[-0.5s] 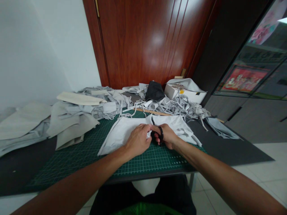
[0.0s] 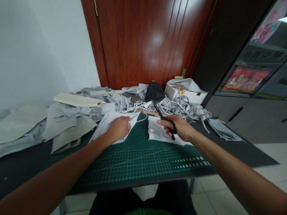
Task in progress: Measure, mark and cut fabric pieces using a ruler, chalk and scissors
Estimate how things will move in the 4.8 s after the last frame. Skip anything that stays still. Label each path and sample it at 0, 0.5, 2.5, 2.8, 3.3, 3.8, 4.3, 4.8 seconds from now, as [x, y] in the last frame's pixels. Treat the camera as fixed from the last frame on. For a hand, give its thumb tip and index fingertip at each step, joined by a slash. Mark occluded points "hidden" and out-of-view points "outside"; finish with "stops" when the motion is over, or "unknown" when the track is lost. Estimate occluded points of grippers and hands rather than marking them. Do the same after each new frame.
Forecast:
black scissors: [164, 119] [167, 106] [168, 109] stops
light grey fabric piece: [109, 123] [113, 119] stops
light grey fabric panel with curled edges: [168, 133] [168, 133] [157, 133] [154, 142] [153, 144] [148, 144] [145, 148] [139, 148]
left hand: [128, 124]/[130, 123] [154, 135]/[157, 125] [137, 150]/[131, 150] [128, 135]/[127, 137] [149, 146]/[149, 135] [137, 151]/[143, 133] [141, 139]/[144, 138] [143, 133]/[145, 126]
right hand: [156, 121]/[162, 125] [166, 108]/[168, 104] [177, 114]/[181, 112] [188, 133]/[191, 129] [151, 141]/[149, 127] [157, 137]/[157, 124] [151, 155]/[148, 133] [146, 159]/[142, 135]

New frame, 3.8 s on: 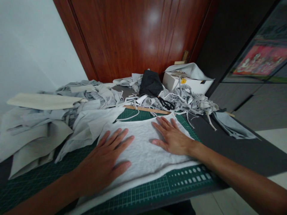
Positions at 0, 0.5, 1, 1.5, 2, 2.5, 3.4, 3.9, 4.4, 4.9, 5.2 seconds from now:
light grey fabric panel with curled edges: [141, 152] [135, 162] [126, 164] [111, 165] [96, 163] [96, 165] [111, 151] [100, 143] [103, 143] [104, 144] [109, 146]
left hand: [127, 163]/[134, 139] [129, 150]/[135, 146] [134, 138]/[138, 128] [112, 141]/[118, 125] [115, 127]/[114, 118] [137, 136]/[140, 123] [136, 119]/[139, 112] [141, 142]/[144, 127] [141, 138]/[145, 129] [142, 134]/[144, 128] [144, 132]/[144, 120]
right hand: [151, 143]/[153, 124] [143, 171]/[141, 138] [135, 181]/[133, 142] [118, 193]/[118, 147] [96, 193]/[102, 147] [91, 186]/[102, 143] [127, 165]/[120, 139] [127, 166]/[125, 132] [135, 192]/[132, 141] outside/[121, 179] [138, 214]/[118, 199]

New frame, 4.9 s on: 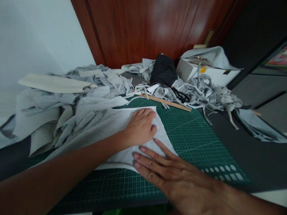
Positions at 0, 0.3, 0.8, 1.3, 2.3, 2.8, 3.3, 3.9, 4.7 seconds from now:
light grey fabric panel with curled edges: [114, 131] [120, 134] [124, 146] [125, 145] [121, 147] [124, 143] stops
wooden ruler: [166, 102] [166, 102] [166, 102] [166, 102] [166, 102] [166, 102] [161, 100] [171, 102] [154, 132]
left hand: [153, 126]/[156, 119] [155, 123]/[155, 111] [162, 127]/[154, 107] unknown
right hand: [158, 213]/[135, 169] [154, 207]/[132, 188] unknown

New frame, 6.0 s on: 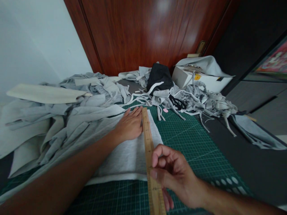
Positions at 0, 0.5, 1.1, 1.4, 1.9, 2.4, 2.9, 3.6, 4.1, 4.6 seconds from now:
wooden ruler: [150, 152] [154, 150] [152, 151] [150, 153] [150, 153] [147, 154] [146, 156] [144, 154] [144, 153] [146, 157]
left hand: [146, 123]/[145, 111] [145, 122]/[143, 110] [145, 121]/[142, 109] [142, 121]/[142, 110] [141, 117]/[142, 110] [143, 117]/[148, 112] [150, 126]/[152, 117] [148, 124]/[150, 114] [149, 125]/[150, 113] [150, 125]/[150, 115]
right hand: [149, 171]/[154, 167] [155, 162]/[157, 163] [151, 179]/[141, 174] [153, 193]/[143, 190] [153, 178]/[143, 179] [149, 163]/[139, 164] [141, 163]/[140, 154] [148, 151]/[147, 132] [146, 155]/[147, 134] [155, 185]/[148, 135]

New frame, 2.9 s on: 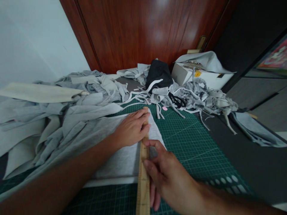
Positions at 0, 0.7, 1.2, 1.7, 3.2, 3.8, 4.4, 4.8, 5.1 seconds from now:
wooden ruler: [144, 155] [143, 153] [143, 152] [145, 156] [150, 154] stops
right hand: [139, 163]/[139, 153] [146, 151]/[145, 131] [144, 154]/[145, 133] [154, 185]/[147, 134] [161, 207]/[147, 129] [162, 211]/[148, 131] [157, 152]/[143, 115] [157, 156]/[145, 113] [156, 158]/[146, 113]

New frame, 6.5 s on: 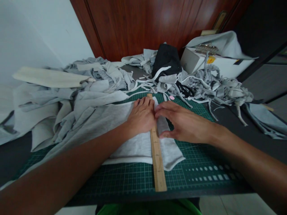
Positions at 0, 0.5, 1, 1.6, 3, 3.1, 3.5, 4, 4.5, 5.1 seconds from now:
pink tailor's chalk: [172, 97] [172, 97] [172, 97] [170, 95] [153, 97] [153, 97] [153, 98] [153, 96] [154, 98] [151, 100]
left hand: [155, 112]/[154, 108] [155, 111]/[154, 108] [154, 118]/[153, 103] [157, 129]/[152, 101] [157, 132]/[154, 103] stops
right hand: [160, 137]/[154, 121] [165, 169]/[163, 168] [164, 175]/[164, 171] [169, 96]/[169, 99] [154, 97]/[153, 97] [154, 97]/[153, 96] [154, 97]/[153, 96] [154, 98]/[153, 96] [155, 98]/[155, 97] [154, 101]/[154, 101]

